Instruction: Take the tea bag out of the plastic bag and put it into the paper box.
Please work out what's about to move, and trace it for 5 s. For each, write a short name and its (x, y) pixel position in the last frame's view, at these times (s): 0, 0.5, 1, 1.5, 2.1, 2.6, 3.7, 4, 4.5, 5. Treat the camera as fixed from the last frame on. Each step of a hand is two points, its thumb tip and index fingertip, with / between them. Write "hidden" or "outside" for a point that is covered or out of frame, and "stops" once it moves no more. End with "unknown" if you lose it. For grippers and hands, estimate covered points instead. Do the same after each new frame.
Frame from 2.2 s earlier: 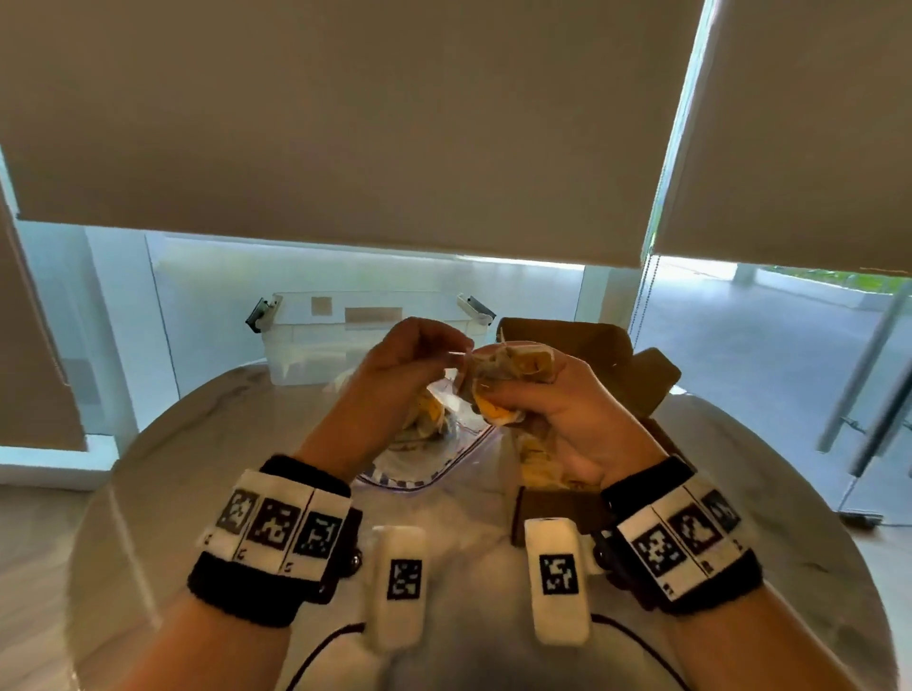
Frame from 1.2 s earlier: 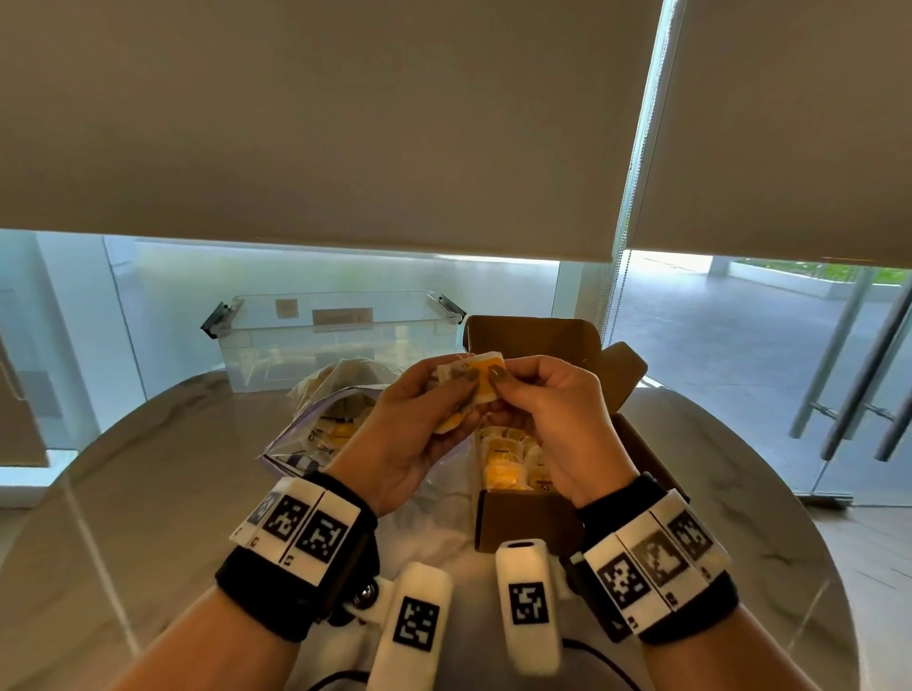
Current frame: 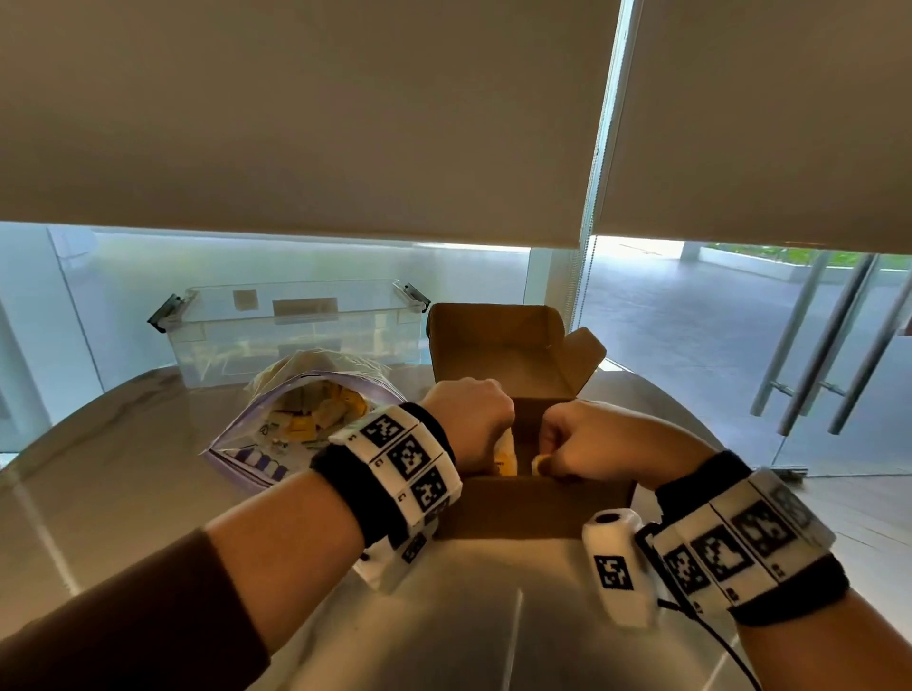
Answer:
yellow-tagged tea bag: (506, 453) (498, 430) (497, 452) (497, 452) (497, 452) (497, 452) hidden hidden hidden hidden
yellow-tagged tea bag: hidden hidden hidden (485, 370) (505, 368) (490, 393) (510, 452) (508, 439) stops
left hand: (508, 449)/(494, 436) (503, 433)/(496, 425) (476, 383)/(500, 358) (473, 388)/(496, 348) (481, 375)/(489, 377) (476, 371)/(474, 374) (512, 444)/(505, 442) (511, 449)/(500, 445) (492, 450)/(485, 451) (492, 447)/(484, 446)
right hand: (533, 464)/(535, 460) (491, 467)/(488, 464) (511, 415)/(515, 407) (474, 369)/(486, 358) (508, 372)/(507, 339) (510, 380)/(509, 336) (544, 467)/(532, 466) (519, 470)/(506, 467) (509, 462)/(502, 461) (512, 462)/(501, 457)

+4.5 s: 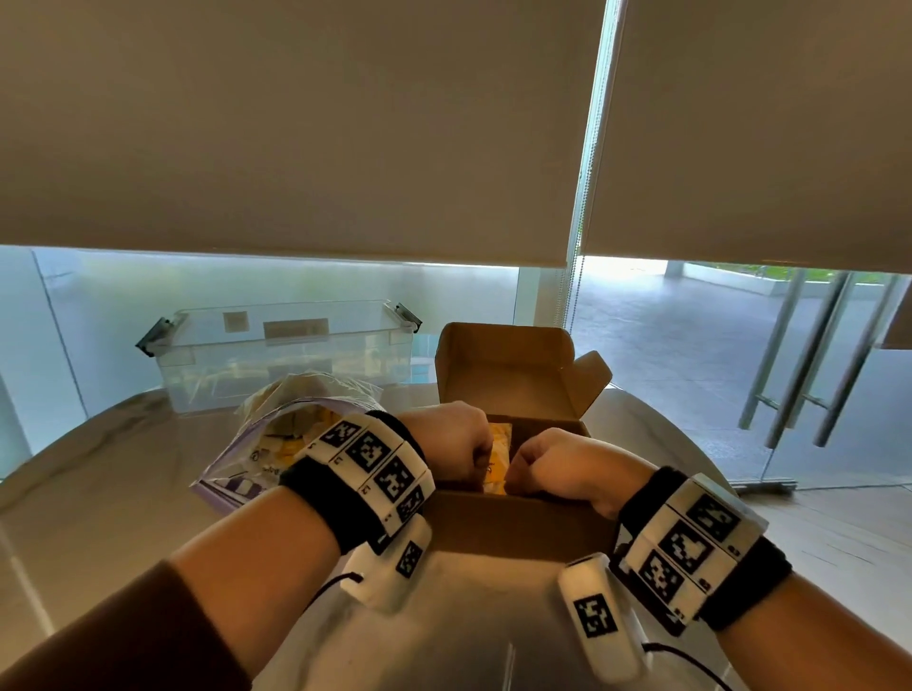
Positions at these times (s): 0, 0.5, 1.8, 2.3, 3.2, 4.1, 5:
yellow-tagged tea bag: hidden hidden hidden (457, 406) (481, 422) (531, 436) (526, 455)
left hand: (484, 472)/(477, 473) (485, 468)/(477, 468) (459, 458)/(454, 351) (431, 390)/(447, 378) (459, 446)/(457, 417) (446, 485)/(435, 425) (446, 486)/(438, 427)
right hand: (502, 484)/(495, 483) (505, 484)/(494, 479) (425, 410)/(429, 402) (473, 398)/(466, 387) (492, 400)/(488, 396) (527, 429)/(524, 422) (514, 452)/(523, 428)

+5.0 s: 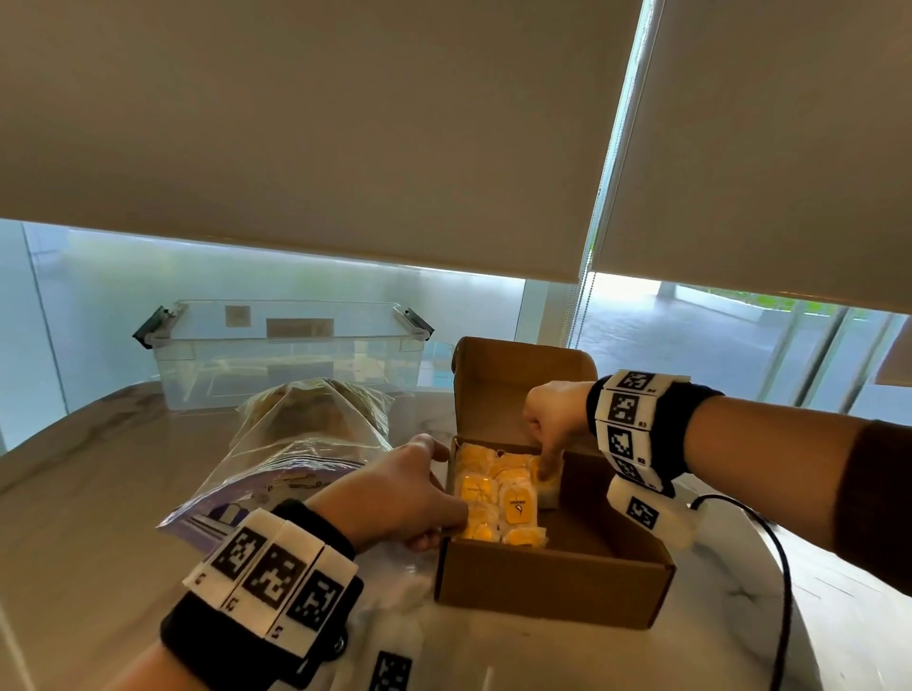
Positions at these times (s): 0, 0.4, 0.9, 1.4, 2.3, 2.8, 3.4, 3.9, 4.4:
yellow-tagged tea bag: hidden hidden (422, 436) (463, 447) (483, 425) (549, 434) (550, 502) (545, 487) (545, 487)
left hand: (466, 513)/(455, 446) (477, 473)/(458, 427) (433, 405)/(452, 371) (442, 374)/(478, 386) (478, 426)/(490, 395) (475, 475)/(466, 440) (470, 486)/(463, 451) stops
right hand: (533, 476)/(544, 452) (538, 472)/(548, 445) (506, 425)/(517, 414) (449, 419)/(451, 420) (471, 399)/(465, 388) (542, 423)/(542, 417) (552, 490)/(541, 480) (550, 450)/(550, 445) (549, 486)/(538, 503)

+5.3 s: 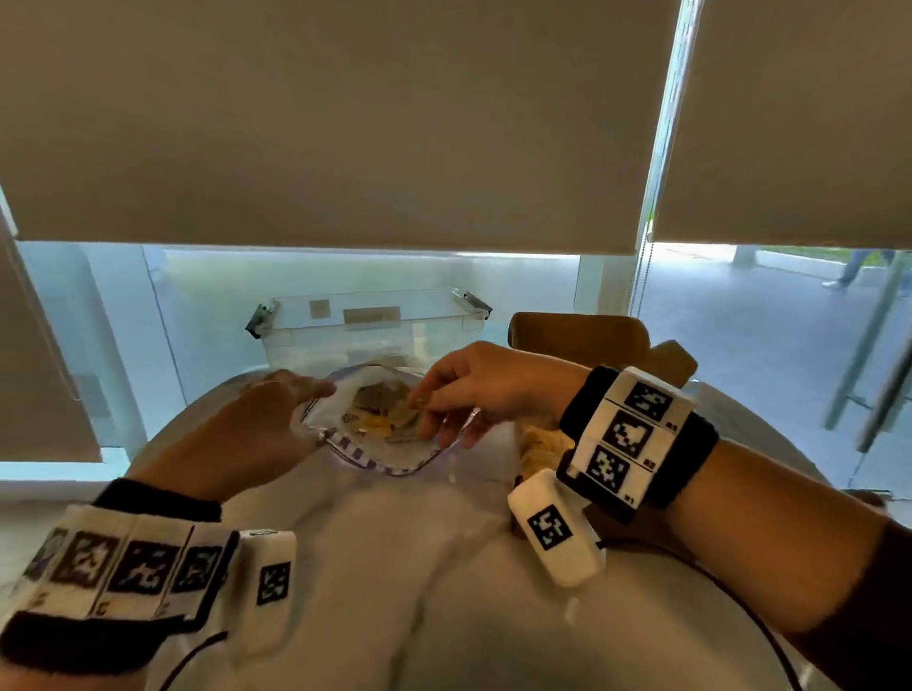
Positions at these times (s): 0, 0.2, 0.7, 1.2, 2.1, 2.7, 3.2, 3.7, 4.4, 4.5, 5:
clear zip plastic bag: (379, 417) (383, 386) (385, 410) (387, 395) (383, 406) (389, 396) (394, 417) (386, 419) (398, 422) (397, 424) (394, 417)
left hand: (335, 437)/(346, 389) (351, 425)/(356, 364) (358, 444)/(382, 376) (346, 388)/(370, 346) (369, 410)/(376, 395) (343, 398)/(378, 394) (396, 438)/(384, 374) (370, 443)/(383, 354) (392, 450)/(399, 369) (402, 451)/(402, 370) (393, 451)/(401, 362)
right hand: (428, 405)/(413, 405) (362, 436)/(350, 432) (377, 411)/(365, 402) (375, 415)/(344, 401) (402, 399)/(393, 392) (435, 395)/(416, 360) (417, 435)/(408, 387) (374, 399)/(350, 388) (413, 437)/(416, 427) (407, 441)/(406, 430) (416, 413)/(409, 412)

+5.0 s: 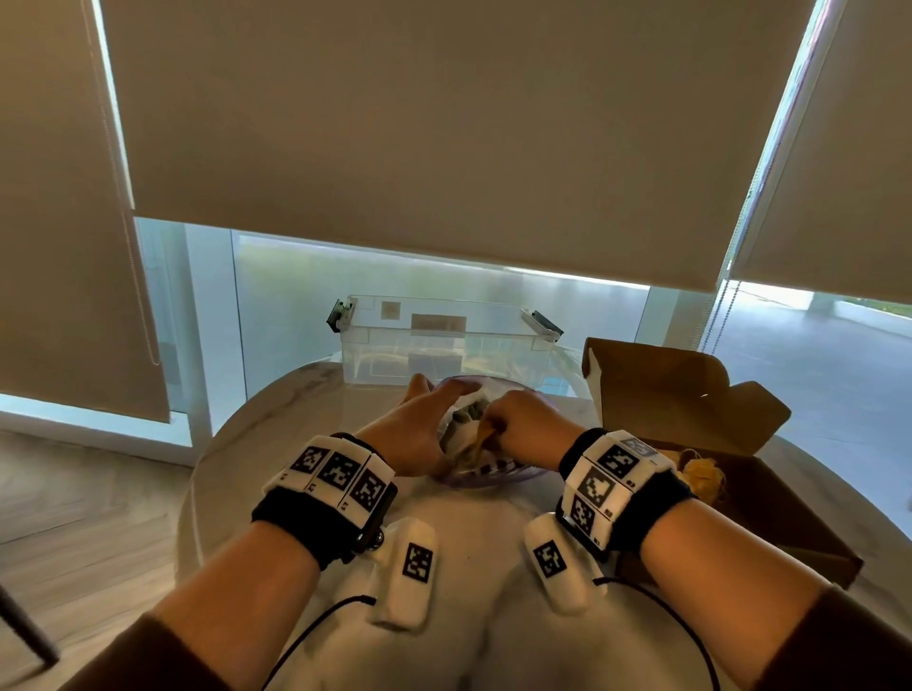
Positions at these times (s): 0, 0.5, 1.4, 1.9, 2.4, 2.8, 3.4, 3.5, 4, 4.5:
clear zip plastic bag: (477, 432) (482, 430) (533, 425) stops
tangled bunch of tea bags: (467, 427) (475, 412) (606, 375) (651, 357) (604, 376) (565, 393) (547, 391) (548, 392) (567, 402) (555, 437)
left hand: (464, 464)/(481, 376) (462, 462)/(470, 391) (631, 418)/(631, 376) (557, 417)/(576, 415) (553, 339)/(611, 387) (588, 392)/(597, 391) (565, 394)/(579, 386) (561, 403)/(580, 385) (565, 424)/(583, 417) (561, 427)/(585, 429)
right hand: (488, 429)/(480, 427) (498, 385)/(485, 385) (623, 377)/(610, 378) (664, 358)/(662, 362) (616, 379)/(602, 378) (588, 408)/(584, 399) (699, 348)/(687, 348) (710, 348)/(701, 346) (597, 369)/(604, 332) (655, 370)/(636, 358)

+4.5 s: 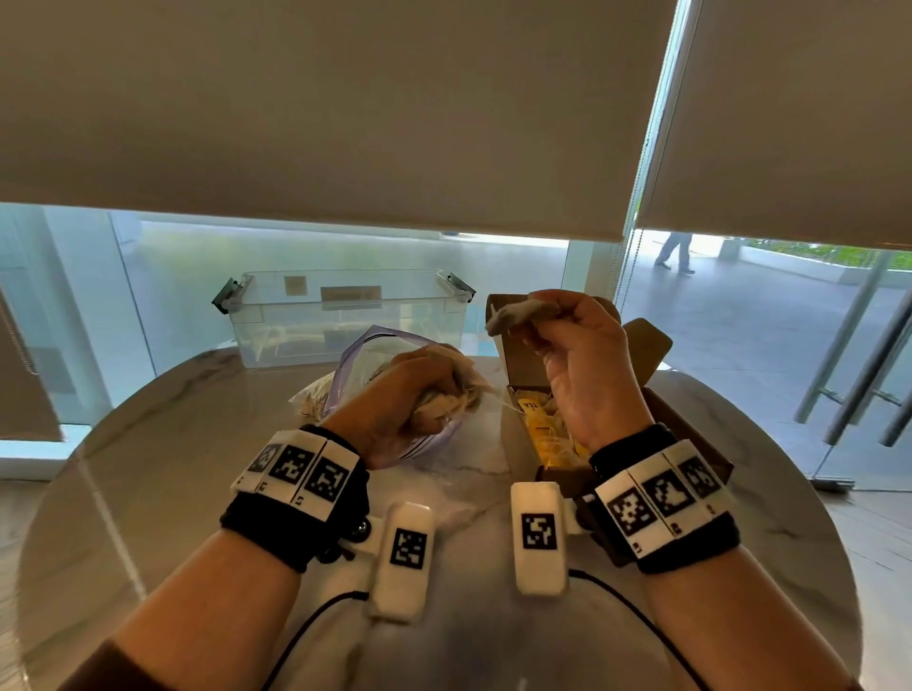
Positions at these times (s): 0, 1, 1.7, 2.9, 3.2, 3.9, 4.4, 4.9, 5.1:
brown cardboard box: (590, 402) (590, 402) (572, 409) (568, 409) stops
tangled bunch of tea bags: (445, 395) (439, 364) (487, 443) (480, 438) (477, 437) (468, 389) (462, 369) (493, 375) (482, 429)
yellow-tagged tea bag: (519, 315) (613, 338) (601, 431) (593, 429) (590, 424) (585, 422) hidden hidden hidden
yellow-tagged tea bag: hidden hidden hidden hidden hidden hidden hidden (527, 318) (510, 329)
left hand: (453, 384)/(472, 383) (481, 386)/(486, 377) (509, 479)/(558, 447) (490, 472)/(546, 452) (488, 471)/(542, 449) (510, 421)/(506, 354) (504, 405)/(484, 330) (488, 391)/(486, 374) (477, 388)/(487, 378)
right hand: (539, 316)/(518, 305) (607, 339)/(602, 325) (596, 433)/(598, 431) (586, 415)/(592, 417) (599, 414)/(605, 409) (529, 343)/(524, 341) (481, 340)/(476, 337) (543, 316)/(535, 294) (527, 334)/(516, 312)

